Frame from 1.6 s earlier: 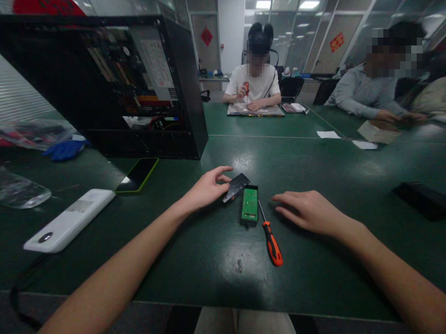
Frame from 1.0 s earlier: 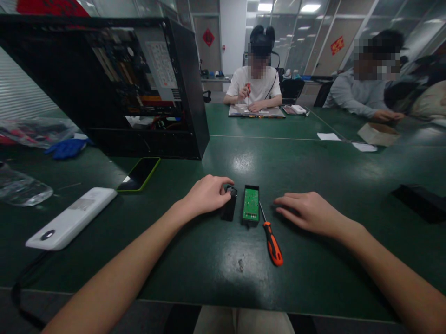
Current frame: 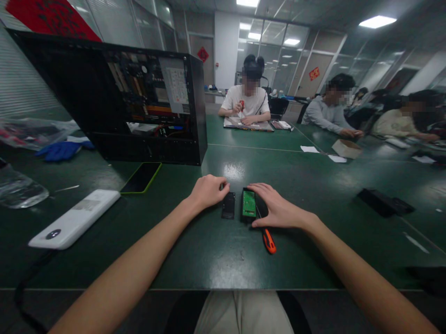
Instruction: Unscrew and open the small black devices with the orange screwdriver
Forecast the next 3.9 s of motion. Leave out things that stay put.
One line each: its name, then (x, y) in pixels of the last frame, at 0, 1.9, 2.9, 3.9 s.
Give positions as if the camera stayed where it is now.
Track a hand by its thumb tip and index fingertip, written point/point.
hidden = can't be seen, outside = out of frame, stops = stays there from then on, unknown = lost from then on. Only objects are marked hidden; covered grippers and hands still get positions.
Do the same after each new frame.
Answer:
flat black device cover: (229, 206) (229, 206) (234, 196) outside
open black device with green circuit board: (249, 205) hidden (424, 240) (424, 240)
left hand: (229, 185)/(225, 189) (231, 189)/(231, 183) (231, 182)/(232, 184) (247, 191)/(250, 188)

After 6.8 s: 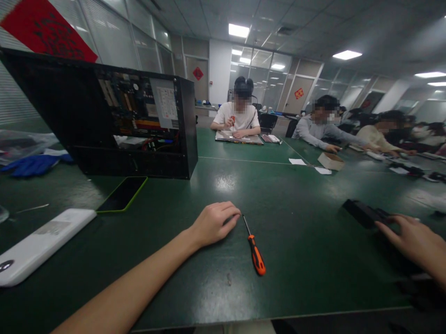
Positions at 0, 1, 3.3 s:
closed black rectangular device: (362, 214) (348, 207) (230, 232)
smartphone in lime green case: (123, 194) (123, 194) (145, 184)
left hand: (238, 217)/(241, 217) (238, 220)/(241, 221) (145, 194)/(142, 185)
right hand: (378, 225)/(386, 226) (345, 206)/(348, 204) (230, 247)/(225, 230)

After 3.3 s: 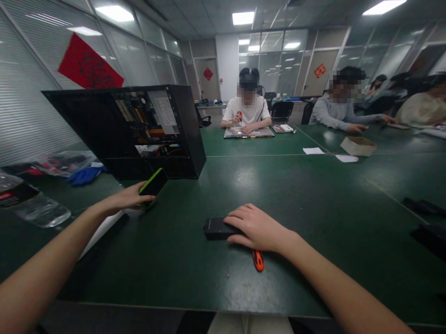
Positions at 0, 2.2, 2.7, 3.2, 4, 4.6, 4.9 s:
smartphone in lime green case: (153, 186) hidden (145, 194) stops

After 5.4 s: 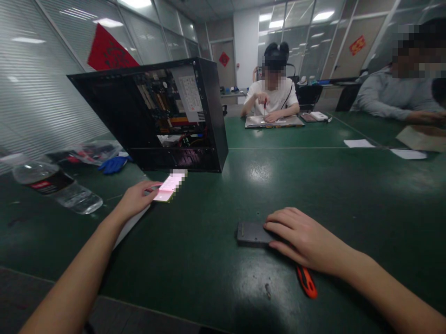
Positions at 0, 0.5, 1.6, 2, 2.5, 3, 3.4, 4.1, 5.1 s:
orange and black screwdriver: (303, 274) (303, 274) (303, 274) (298, 260) (298, 260) (297, 261) (297, 260) (303, 202) (316, 209)
left hand: (160, 190)/(162, 185) (160, 190)/(162, 184) (153, 184)/(154, 177) (141, 178)/(141, 172) (142, 179)/(142, 176) (161, 192)/(151, 176) (162, 189)/(154, 178) (262, 235)/(266, 211) (274, 246)/(278, 225)
right hand: (273, 245)/(263, 230) (273, 245)/(263, 230) (288, 259)/(310, 267) (285, 257)/(307, 262) (286, 254)/(305, 261) (285, 252)/(303, 260) (286, 267)/(310, 268) (301, 208)/(306, 214) (321, 203)/(318, 198)

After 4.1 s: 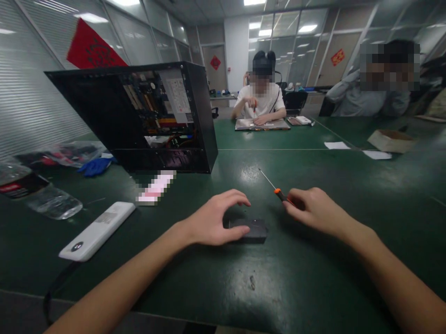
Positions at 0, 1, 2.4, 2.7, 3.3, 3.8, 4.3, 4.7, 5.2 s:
closed black rectangular device: (247, 230) (249, 232) (256, 227) (256, 227) (258, 225) stops
orange and black screwdriver: (284, 198) (287, 195) hidden hidden (287, 180) (285, 180) (271, 184) (267, 189) (270, 191)
left hand: (247, 230)/(250, 207) (259, 240)/(262, 221) (262, 230)/(270, 215) (262, 231)/(268, 215) (265, 233)/(269, 215) (266, 235)/(269, 213) (264, 236)/(267, 217) (267, 236)/(268, 215) (264, 223)/(269, 215)
right hand: (283, 204)/(288, 210) (296, 197)/(295, 193) (264, 192)/(270, 198) (271, 194)/(263, 193) (271, 195)/(268, 199) (277, 195)/(272, 193) (267, 199)/(274, 201) stops

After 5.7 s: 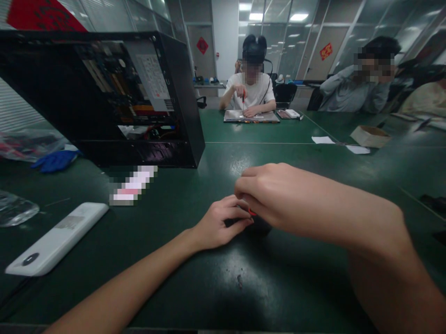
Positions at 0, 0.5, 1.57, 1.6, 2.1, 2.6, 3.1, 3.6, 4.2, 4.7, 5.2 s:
closed black rectangular device: (249, 224) (246, 224) (240, 224) (239, 223) (248, 225) (251, 222) (250, 223) (250, 222) (245, 221) stops
orange and black screwdriver: (252, 211) (249, 213) hidden hidden (292, 202) (309, 194) (305, 197) (299, 206) (281, 215) (274, 215) (273, 214)
left hand: (251, 222)/(253, 224) (250, 225)/(251, 225) (253, 224)/(247, 224) (253, 224)/(246, 224) (261, 242)/(260, 207) (265, 233)/(263, 215) (264, 233)/(264, 217) (265, 235)/(264, 218) (261, 232)/(255, 215) (255, 232)/(256, 214) (253, 231)/(254, 211)
right hand: (250, 203)/(253, 212) (251, 211)/(251, 220) (246, 216)/(248, 223) (247, 219)/(246, 226) (287, 209)/(287, 211) (305, 195)/(305, 196) (303, 197)/(302, 198) (295, 209)/(291, 209) (277, 221)/(279, 222) (269, 222)/(269, 219) (270, 221)/(269, 217)

